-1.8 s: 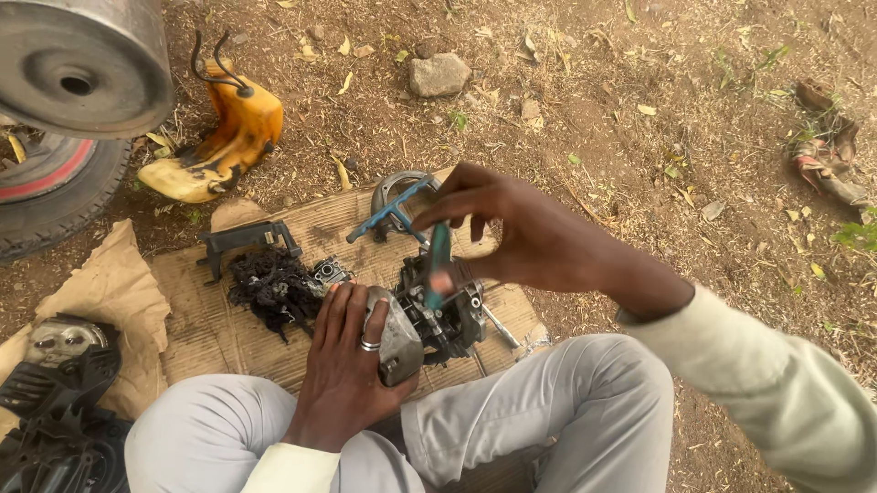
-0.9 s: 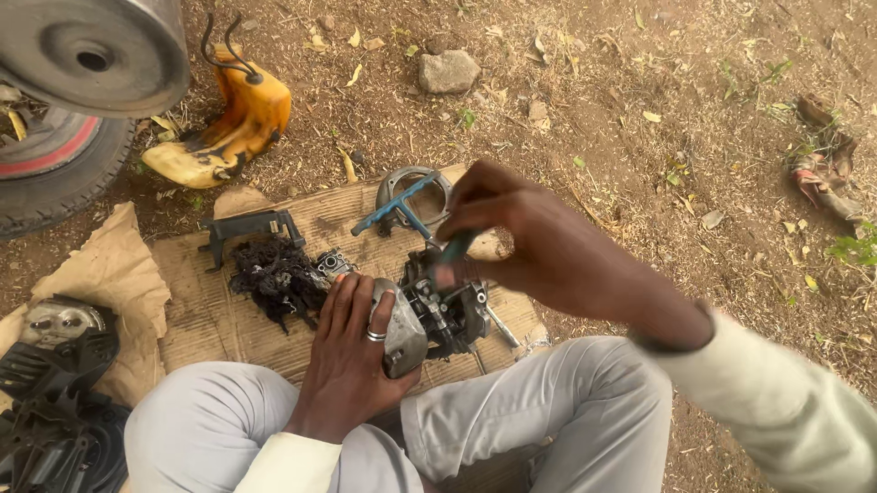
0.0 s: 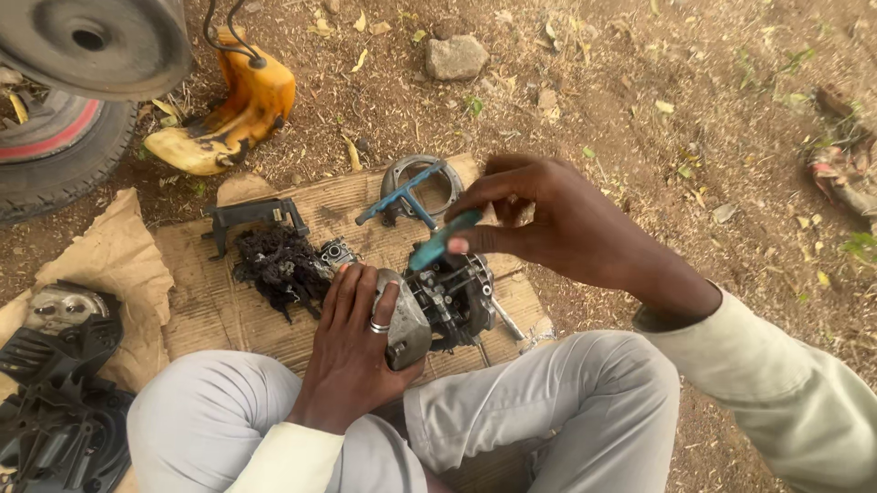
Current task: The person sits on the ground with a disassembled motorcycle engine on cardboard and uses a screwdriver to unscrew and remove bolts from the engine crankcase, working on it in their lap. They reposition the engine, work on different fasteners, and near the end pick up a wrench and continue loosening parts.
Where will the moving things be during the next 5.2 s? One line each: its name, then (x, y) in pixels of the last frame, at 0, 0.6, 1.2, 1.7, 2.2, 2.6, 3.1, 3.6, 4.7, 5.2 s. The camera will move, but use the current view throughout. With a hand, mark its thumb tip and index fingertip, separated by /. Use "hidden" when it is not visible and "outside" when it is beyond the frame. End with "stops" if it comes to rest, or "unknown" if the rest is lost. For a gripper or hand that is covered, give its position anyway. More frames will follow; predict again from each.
teal-handled T screwdriver: (444, 241) (463, 255) (453, 254) (434, 247) (413, 240) (409, 243) (416, 218) hidden (451, 278) (438, 268)
small metal engine block: (426, 304) (425, 307) (422, 314) (422, 315) (417, 318) (426, 307) (409, 323) (430, 307) (418, 312) (413, 321)
right hand: (465, 248)/(444, 223) (440, 242)/(425, 213) (455, 278)/(418, 225) (450, 281)/(409, 208) (408, 257)/(437, 225) (398, 271)/(392, 279) (407, 237)/(382, 229) (470, 265)/(441, 249) (440, 244)/(417, 218) (434, 231)/(423, 210)

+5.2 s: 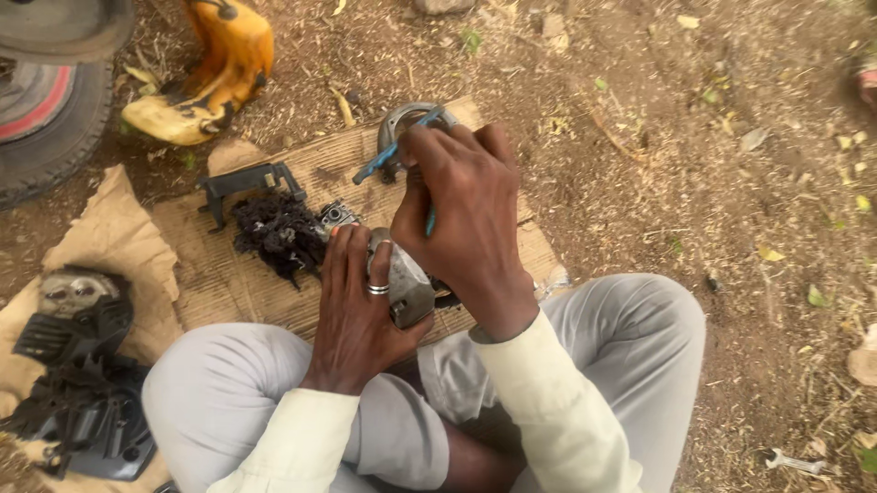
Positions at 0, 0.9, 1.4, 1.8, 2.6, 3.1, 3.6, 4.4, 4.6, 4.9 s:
teal-handled T screwdriver: (430, 219) (486, 231) (620, 134) (551, 151) (475, 170) stops
small metal engine block: (415, 277) (426, 262) (442, 252) (444, 249) (438, 245) stops
left hand: (425, 315)/(386, 238) (445, 321)/(406, 242) (435, 319)/(400, 238) (437, 311)/(398, 227) (433, 310)/(398, 229) (431, 305)/(394, 228) (433, 310)/(403, 229) stops
right hand: (422, 180)/(407, 157) (461, 193)/(456, 195) (559, 126)/(577, 103) (510, 253)/(484, 195) (460, 286)/(470, 271) (456, 269)/(460, 264) (466, 308)/(454, 215) (463, 298)/(443, 229) (473, 288)/(440, 224) (474, 285)/(437, 227)

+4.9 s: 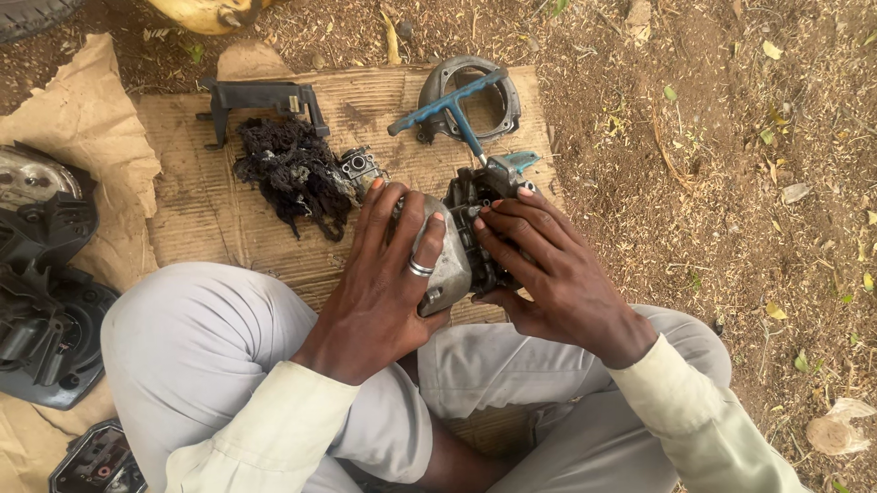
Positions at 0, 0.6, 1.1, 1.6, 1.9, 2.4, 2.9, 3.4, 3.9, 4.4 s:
left hand: (450, 313)/(444, 217) (450, 310)/(440, 218) (445, 319)/(438, 223) (447, 315)/(439, 221) (448, 319)/(438, 226) (449, 320)/(439, 223) (447, 294)/(437, 220) (433, 299)/(434, 219) (435, 303)/(440, 222) (455, 310)/(440, 218)
right hand: (495, 294)/(475, 223) (475, 314)/(512, 298) (474, 304)/(479, 294) (475, 306)/(490, 300) (480, 305)/(485, 308) (494, 298)/(497, 299) (499, 281)/(502, 285) (492, 269)/(503, 280) (486, 300)/(508, 276) (541, 285)/(548, 276)

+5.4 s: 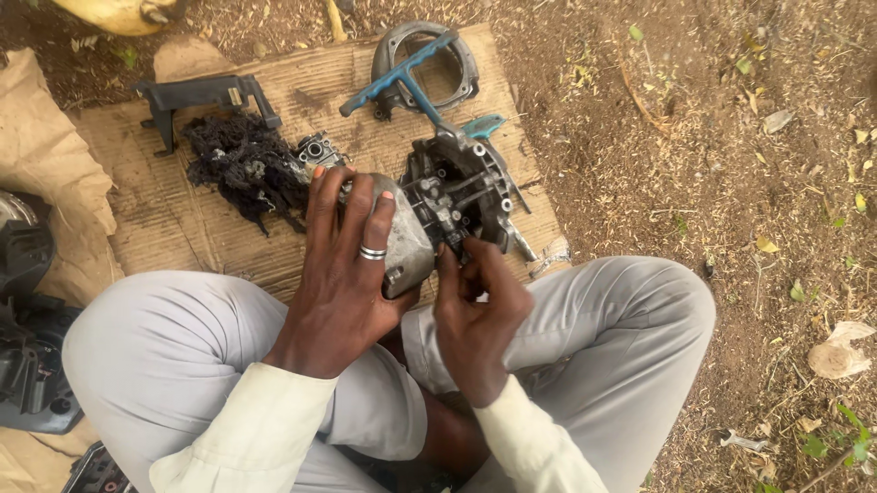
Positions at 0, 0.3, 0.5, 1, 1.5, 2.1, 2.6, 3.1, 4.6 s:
small metal engine block: (438, 212) (428, 208) (424, 210) (420, 215) (381, 233) (379, 221) (383, 216) (413, 223) (403, 249)
left hand: (421, 285)/(392, 193) (419, 294)/(392, 198) (419, 293)/(392, 195) (449, 291)/(378, 191) (383, 246)/(292, 164) (344, 213)/(307, 165) (371, 222)/(323, 186) (401, 234)/(380, 222) (445, 64)/(439, 36)
right hand: (445, 250)/(459, 245) (460, 259)/(474, 251) (538, 218)/(543, 204) (504, 154)/(468, 161) (472, 184)/(478, 169) (445, 248)/(493, 187) (466, 232)/(486, 189) (522, 154)/(518, 132) (497, 117)/(516, 67)

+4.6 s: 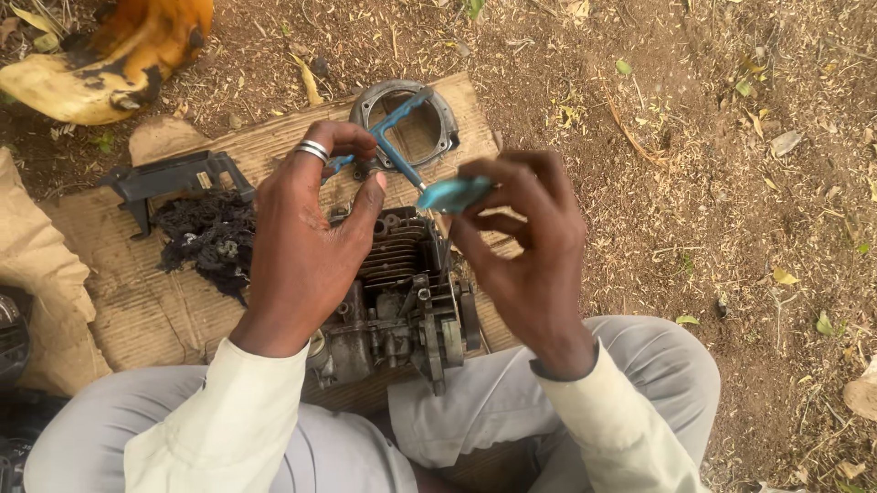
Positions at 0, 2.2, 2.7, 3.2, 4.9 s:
small metal engine block: (391, 301) (391, 301) (391, 301) (380, 311) (414, 327)
small open-ended steel wrench: hidden outside outside outside (666, 358)
right hand: (449, 217)/(463, 171) outside outside outside (588, 369)/(588, 329)

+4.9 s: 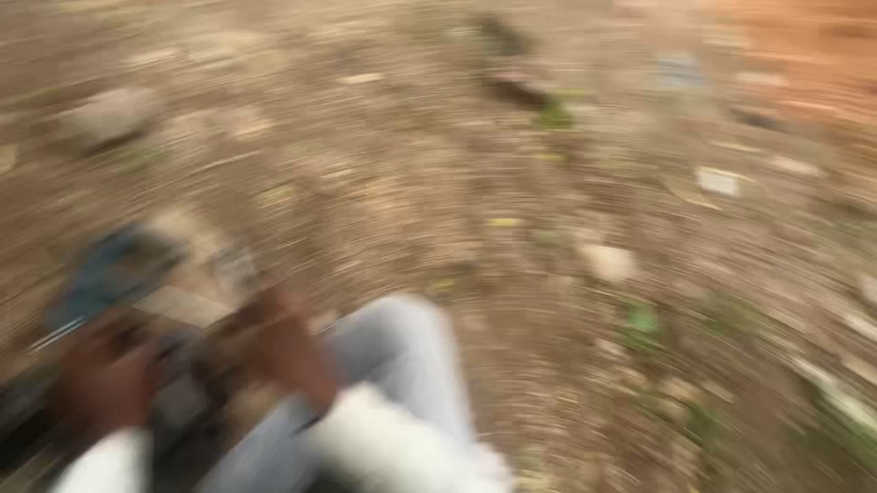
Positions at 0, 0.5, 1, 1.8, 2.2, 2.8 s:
teal-handled T screwdriver: hidden (65, 297) (90, 278) (73, 271) (100, 292) (101, 294)
small metal engine block: (178, 404) (163, 389) (158, 394) (150, 388) stops
small open-ended steel wrench: (238, 271) (237, 356) (225, 374) (231, 373) (238, 386) (239, 370)
left hand: (147, 314)/(116, 318) (91, 297)/(2, 251) (121, 298)/(33, 255) (110, 266)/outside (109, 254)/(54, 236) (123, 271)/(110, 264)
right hand: (231, 320)/(219, 293) (259, 371)/(247, 355) (237, 385)/(234, 371) (246, 383)/(235, 374) (248, 397)/(242, 379) (266, 395)/(246, 370)

